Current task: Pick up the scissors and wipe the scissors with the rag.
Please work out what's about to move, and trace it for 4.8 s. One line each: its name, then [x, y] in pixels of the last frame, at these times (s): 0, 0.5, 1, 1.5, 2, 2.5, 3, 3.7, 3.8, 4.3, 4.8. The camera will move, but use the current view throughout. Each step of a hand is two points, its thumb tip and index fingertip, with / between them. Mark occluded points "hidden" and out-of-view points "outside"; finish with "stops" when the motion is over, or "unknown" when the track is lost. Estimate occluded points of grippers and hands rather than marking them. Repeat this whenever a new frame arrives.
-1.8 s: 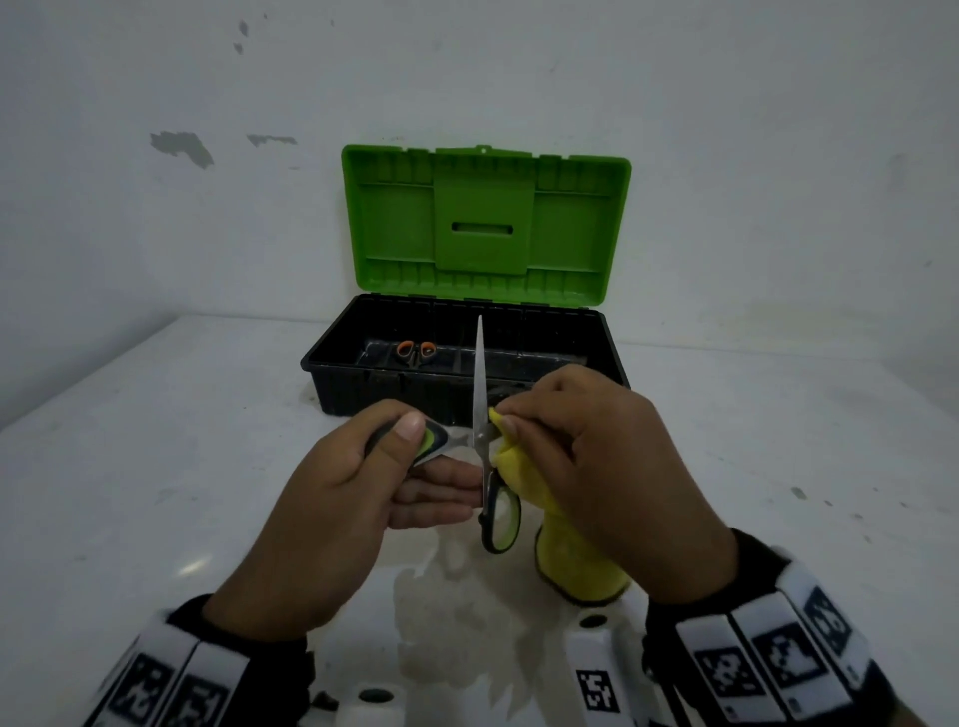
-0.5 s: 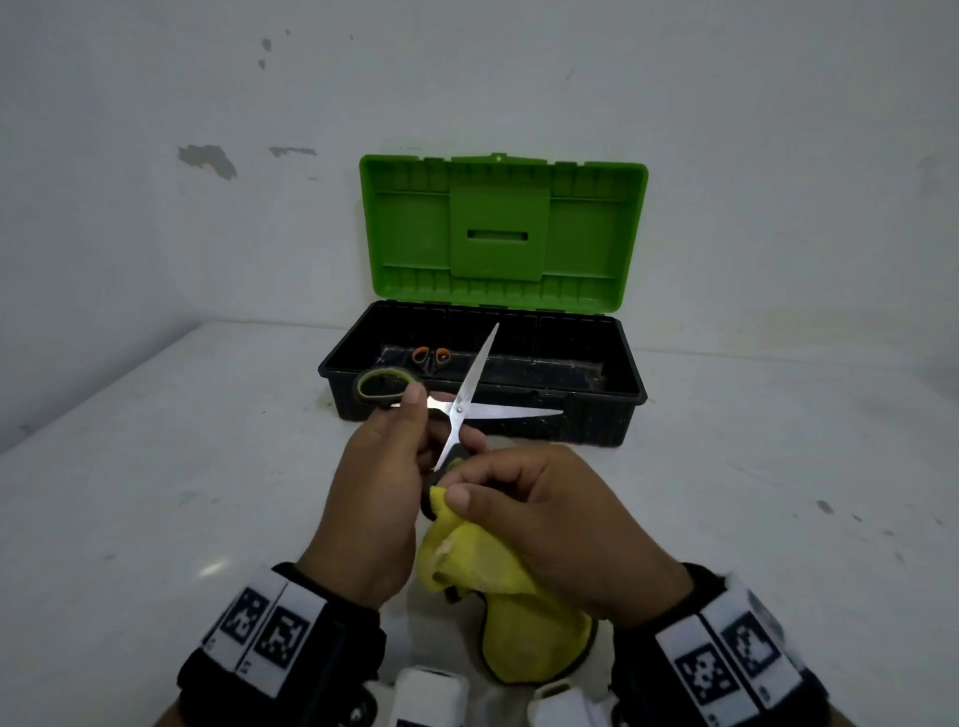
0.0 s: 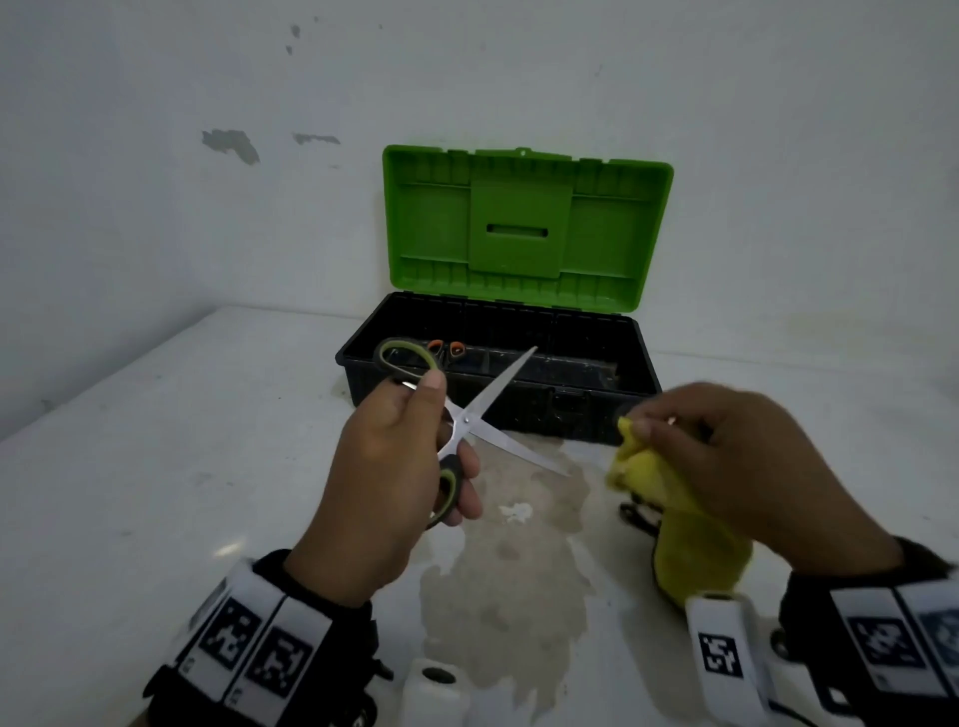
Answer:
scissors with black and green handles: [465, 421] [469, 452] [473, 457] [465, 457] [476, 462] [476, 470] [488, 470] [473, 469] [468, 470] stops
yellow rag with dark edging: [683, 517] [571, 546] [570, 529] [555, 554] [590, 523] [642, 492] [624, 528] [588, 542] [611, 533] [595, 533] [614, 517]
left hand: [435, 371]/[448, 426] [464, 392]/[468, 450] [455, 401]/[456, 460] [460, 400]/[460, 457] [453, 404]/[454, 467] [452, 416]/[450, 475] [467, 414]/[455, 479] [459, 414]/[459, 476] [454, 418]/[455, 477] [464, 417]/[462, 463] [457, 414]/[464, 465]
right hand: [631, 428]/[622, 431] [505, 433]/[492, 431] [527, 416]/[517, 406] [498, 444]/[486, 437] [554, 407]/[546, 397] [622, 385]/[613, 379] [568, 429]/[562, 414] [552, 435]/[543, 422] [565, 421]/[557, 407] [537, 427]/[527, 418] [571, 401]/[556, 401]

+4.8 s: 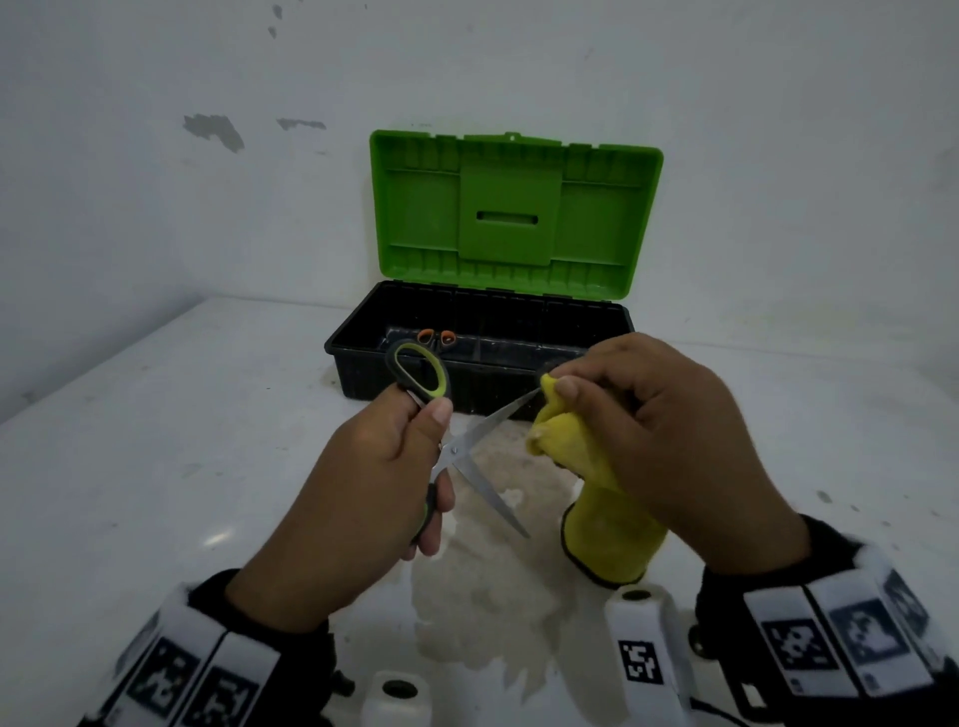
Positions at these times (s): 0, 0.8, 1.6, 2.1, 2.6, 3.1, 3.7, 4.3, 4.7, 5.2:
scissors with black and green handles: [453, 451] [472, 465] [489, 415] [488, 407] [486, 392] [505, 417] [496, 417] [491, 419] [487, 416] [486, 406]
yellow rag with dark edging: [602, 498] [602, 521] [600, 556] [600, 588] [600, 586] [571, 451] [557, 481] [567, 489] [565, 487] [562, 467]
left hand: [445, 398]/[453, 449] [464, 414]/[470, 463] [468, 416]/[481, 418] [473, 422]/[451, 387] [419, 392]/[467, 392] [448, 405]/[490, 412] [435, 407]/[481, 417] [430, 413]/[476, 425] [423, 414]/[473, 424] [421, 399]/[466, 416]
right hand: [559, 384]/[545, 384] [558, 397]/[545, 396] [568, 406]/[557, 455] [531, 465]/[522, 479] [547, 459]/[535, 456] [544, 371]/[561, 369] [535, 424]/[530, 391] [553, 406]/[540, 384] [553, 406]/[536, 382] [571, 390]/[558, 365]

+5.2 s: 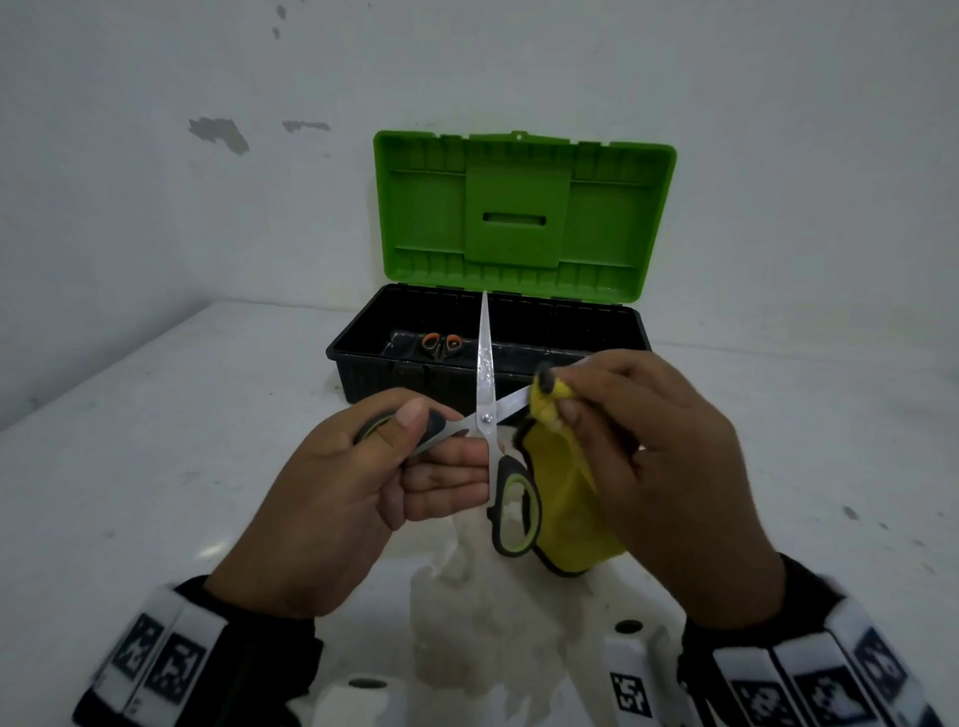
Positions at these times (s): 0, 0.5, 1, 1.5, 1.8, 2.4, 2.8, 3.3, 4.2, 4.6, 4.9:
scissors with black and green handles: [485, 418] [538, 368] [562, 319] [580, 319] [589, 323] [574, 327] [569, 324] [574, 325] [560, 326] stops
yellow rag with dark edging: [566, 483] [633, 429] [678, 391] [621, 403] [643, 397] [622, 412] [617, 413] [618, 412] [616, 412] [636, 403] [656, 401]
left hand: [416, 411]/[465, 428] [475, 359]/[516, 373] [505, 307]/[541, 325] [524, 295]/[562, 316] [534, 297]/[569, 321] [522, 306]/[555, 328] [515, 299]/[551, 321] [523, 302]/[556, 329] [510, 301]/[543, 326] [508, 303]/[538, 328] [503, 305]/[533, 332]
right hand: [576, 401]/[562, 375] [654, 324]/[643, 302] [711, 294]/[700, 276] [616, 329]/[616, 297] [637, 330]/[623, 306] [626, 340]/[606, 320] [612, 341]/[602, 301] [633, 336]/[612, 309] [627, 340]/[609, 315] [674, 326]/[656, 299] [690, 320]/[671, 298]

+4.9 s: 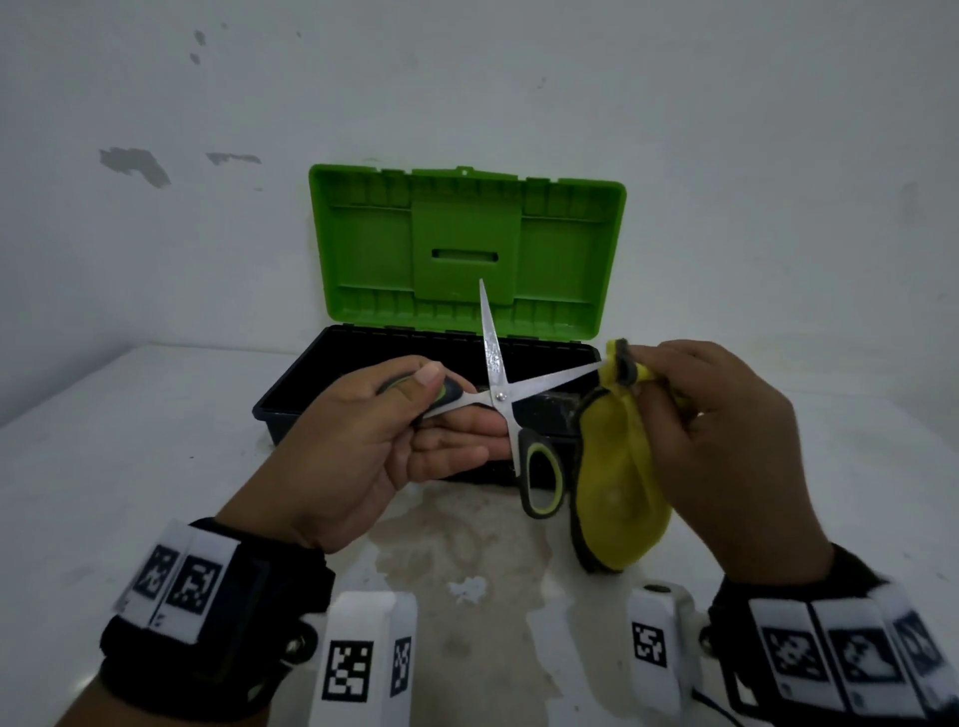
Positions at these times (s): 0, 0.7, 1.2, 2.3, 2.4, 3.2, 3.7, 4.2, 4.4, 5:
scissors with black and green handles: [499, 396] [435, 501] [399, 529] [427, 552] [434, 548] [438, 540] [435, 556] [419, 572] [422, 576] [438, 567]
yellow rag with dark edging: [617, 468] [550, 649] [559, 721] [510, 658] [511, 643] [543, 686] [522, 671] [558, 682] [569, 617] [556, 668]
left hand: [438, 371]/[475, 398] [405, 384]/[414, 438] [358, 398]/[385, 473] [422, 421]/[420, 482] [423, 426]/[421, 485] [425, 419]/[423, 473] [425, 435]/[436, 490] [413, 435]/[429, 503] [414, 438]/[430, 502] [417, 444]/[441, 504]
right hand: [648, 376]/[627, 352] [493, 515]/[458, 533] [564, 536]/[528, 547] [491, 564]/[460, 524] [510, 549]/[478, 508] [514, 538]/[483, 498] [521, 542]/[486, 501] [540, 523]/[512, 483] [594, 480]/[565, 445] [541, 522]/[508, 484]

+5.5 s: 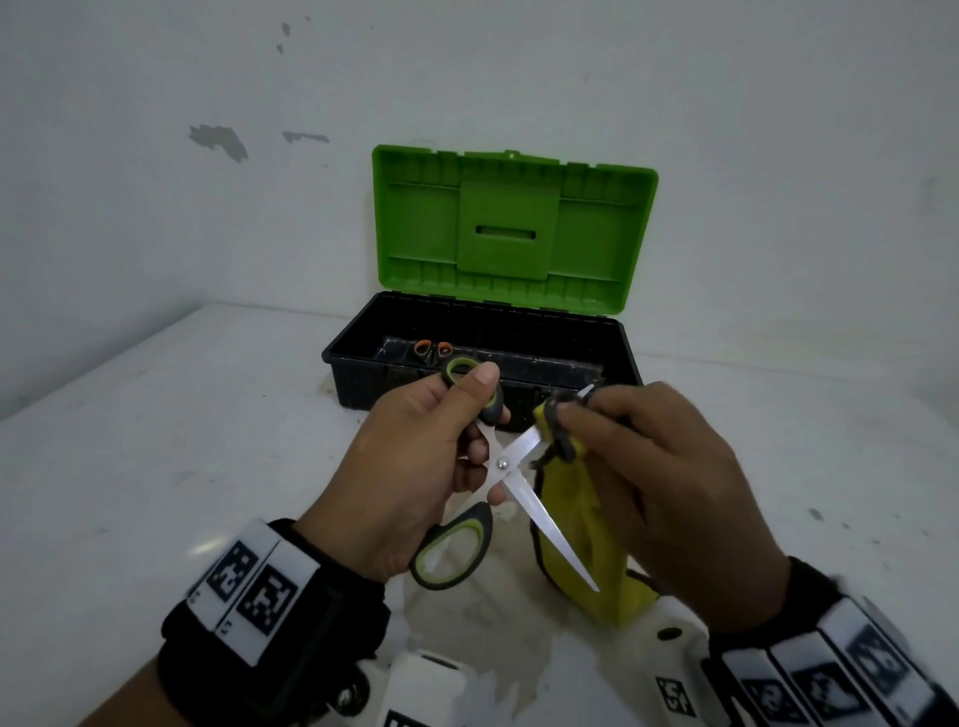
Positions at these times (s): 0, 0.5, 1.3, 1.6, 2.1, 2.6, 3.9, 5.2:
scissors with black and green handles: [502, 465] [492, 467] [480, 462] [479, 469] [477, 462] [477, 466] [486, 489] [512, 483]
yellow rag with dark edging: [584, 532] [601, 553] [568, 560] [584, 549] [588, 559] [608, 532] [548, 464] [611, 535]
left hand: [491, 366]/[507, 414] [485, 368]/[497, 415] [485, 359]/[480, 412] [484, 366]/[480, 418] [474, 360]/[476, 416] [476, 364]/[477, 420] [485, 411]/[494, 438] [489, 417]/[505, 463]
right hand: [593, 429]/[570, 404] [585, 437]/[560, 408] [548, 437]/[518, 416] [574, 426]/[546, 402] [561, 432]/[531, 410] [623, 392]/[596, 378] [610, 394]/[584, 382] [573, 482]/[585, 488]

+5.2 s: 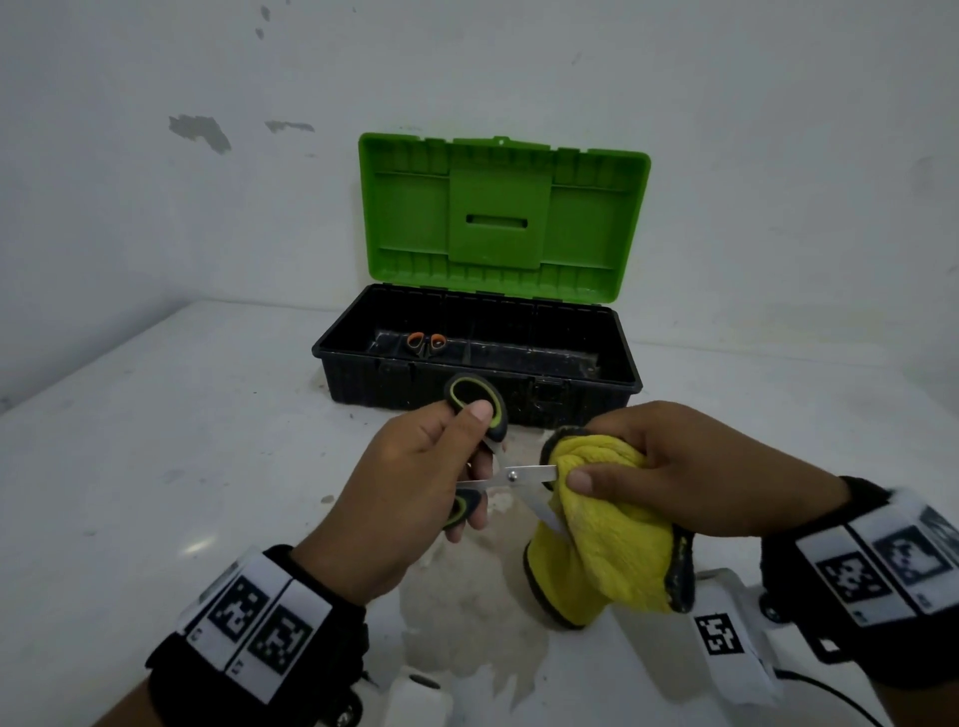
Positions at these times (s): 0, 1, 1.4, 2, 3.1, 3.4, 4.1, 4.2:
scissors with black and green handles: [506, 475] [443, 434] [477, 442] [490, 422] [486, 453] [468, 449] [470, 455] [452, 444]
yellow rag with dark edging: [607, 525] [647, 505] [564, 481] [523, 551] [540, 555] [567, 568] [550, 560] [564, 559]
left hand: [482, 408]/[499, 455] [403, 376]/[427, 417] [432, 394]/[468, 432] [473, 425]/[501, 437] [486, 430]/[486, 464] [458, 419]/[462, 453] [461, 425]/[462, 455] [440, 414]/[450, 443]
right hand: [567, 472]/[580, 478] [643, 429]/[627, 443] [580, 411]/[557, 405] [501, 469]/[499, 464] [500, 486]/[508, 502] [523, 495]/[520, 514] [507, 476]/[513, 512] [524, 480]/[528, 514]

